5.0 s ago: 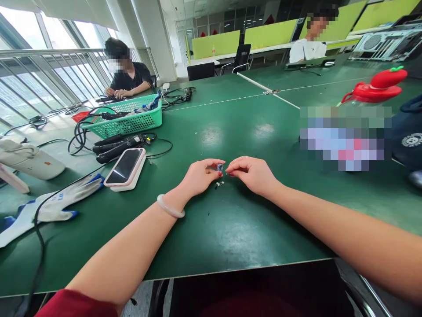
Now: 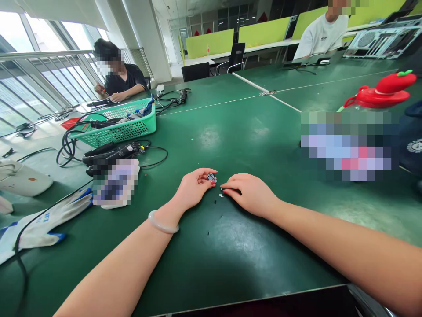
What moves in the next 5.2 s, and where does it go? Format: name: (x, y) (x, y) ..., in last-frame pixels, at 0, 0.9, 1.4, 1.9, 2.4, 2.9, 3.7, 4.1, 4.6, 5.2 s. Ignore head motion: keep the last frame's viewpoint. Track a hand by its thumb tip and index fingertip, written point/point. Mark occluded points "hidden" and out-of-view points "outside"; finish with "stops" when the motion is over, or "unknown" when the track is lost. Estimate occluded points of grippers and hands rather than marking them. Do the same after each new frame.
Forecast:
small blue circuit board: (212, 178) (220, 189) (221, 190) (219, 182) (207, 171) (199, 166) (226, 181) (228, 179) (227, 179) (215, 178)
left hand: (213, 182)/(217, 173) (228, 197)/(218, 189) (230, 199)/(217, 189) (223, 189)/(214, 181) (214, 176)/(206, 171) (206, 170)/(197, 165) (210, 176)/(203, 162) (179, 167)/(160, 158) (218, 176)/(210, 156) (215, 181)/(216, 175)
right hand: (224, 191)/(221, 192) (227, 188)/(226, 193) (226, 187)/(226, 191) (231, 180)/(229, 183) (237, 176)/(228, 177) (240, 174)/(233, 173) (230, 184)/(227, 182) (232, 182)/(229, 180) (231, 182)/(229, 181) (223, 187)/(218, 183)

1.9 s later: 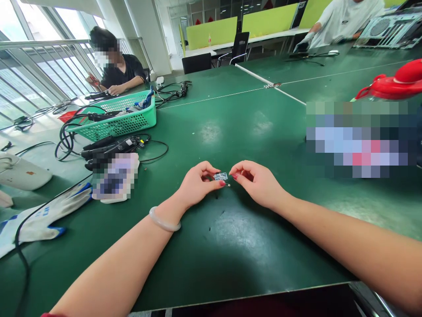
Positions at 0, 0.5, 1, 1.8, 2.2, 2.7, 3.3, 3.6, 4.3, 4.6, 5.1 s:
small blue circuit board: (221, 177) (208, 165) (201, 160) (229, 176) (230, 174) (229, 174) (217, 173) (212, 171) (214, 173) (218, 177) (220, 181)
left hand: (226, 184)/(216, 176) (216, 170)/(207, 165) (208, 164)/(198, 159) (212, 171)/(204, 156) (179, 161)/(159, 153) (220, 171)/(212, 150) (217, 176)/(218, 169) (212, 174)/(213, 168) (215, 176)/(215, 170) (218, 180)/(218, 173) (223, 186)/(222, 178)
right hand: (234, 175)/(231, 178) (239, 171)/(230, 172) (242, 169)/(235, 168) (232, 179)/(229, 177) (234, 177)/(232, 176) (233, 177)/(231, 176) (224, 183)/(220, 178) (221, 183)/(219, 183) (226, 177)/(226, 182) (229, 171)/(228, 177) (224, 180)/(223, 183)

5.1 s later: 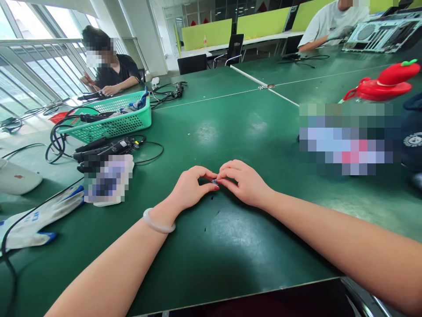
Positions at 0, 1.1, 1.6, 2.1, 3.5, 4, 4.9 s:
left hand: (218, 187)/(217, 179) (211, 177)/(211, 171) (217, 180)/(216, 174) (220, 183)/(218, 175) (219, 183)/(217, 175) (220, 185)/(217, 177) (222, 181)/(221, 171)
right hand: (219, 180)/(217, 184) (222, 181)/(219, 183) (224, 175)/(221, 178) (223, 178)/(222, 181) (222, 183)/(215, 176) (221, 183)/(214, 176) (225, 176)/(220, 175)

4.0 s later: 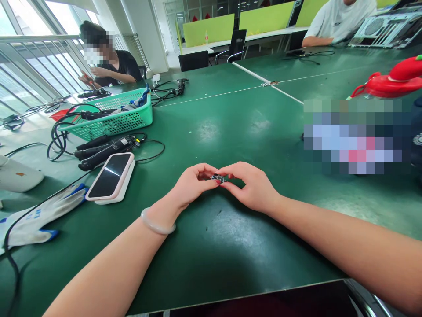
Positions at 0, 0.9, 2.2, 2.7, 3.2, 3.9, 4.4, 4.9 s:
small blue circuit board: (217, 177) (220, 173) (218, 175) (218, 175) (218, 177) (220, 185) (220, 179) (206, 175)
left hand: (222, 184)/(219, 176) (224, 180)/(223, 169) (221, 181)/(219, 172) (220, 181)/(219, 172) (220, 183)/(218, 174) (225, 192)/(221, 184) (222, 185)/(223, 174) (207, 175)/(212, 167)
right hand: (223, 182)/(216, 175) (227, 175)/(222, 174) (226, 183)/(229, 188) (223, 187)/(228, 190) (235, 184)/(235, 188) (226, 180)/(223, 185) (225, 182)/(226, 181) (219, 185)/(225, 183)

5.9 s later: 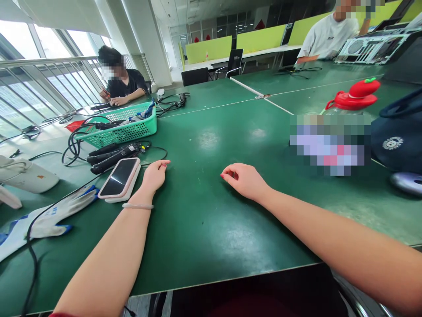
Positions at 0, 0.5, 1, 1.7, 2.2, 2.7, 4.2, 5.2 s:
left hand: (166, 165)/(170, 162) (211, 172)/(216, 167) (206, 172)/(211, 171) (213, 179)/(216, 173) (216, 184)/(219, 173) (219, 185)/(221, 174) (213, 183)/(211, 177) (212, 182)/(210, 174)
right hand: (223, 176)/(224, 179) (219, 185)/(213, 182) (218, 191)/(213, 189) (221, 181)/(219, 181) (221, 181)/(221, 174) (223, 180)/(217, 170) (220, 189)/(223, 192) (217, 184)/(216, 186)

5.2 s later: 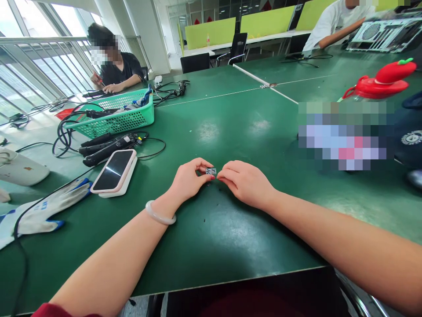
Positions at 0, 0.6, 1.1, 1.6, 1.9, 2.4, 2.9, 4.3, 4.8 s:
left hand: (214, 177)/(212, 169) (209, 173)/(207, 167) (218, 182)/(215, 174) (220, 184)/(216, 175) (215, 173)/(210, 164) (218, 180)/(210, 172) (222, 183)/(214, 174) stops
right hand: (220, 179)/(218, 182) (213, 187)/(216, 190) (218, 175)/(217, 178) (221, 174)/(219, 177) (221, 180)/(219, 180) (223, 175)/(220, 178) (223, 172)/(221, 175) (225, 175)/(217, 178) (224, 176)/(218, 176)

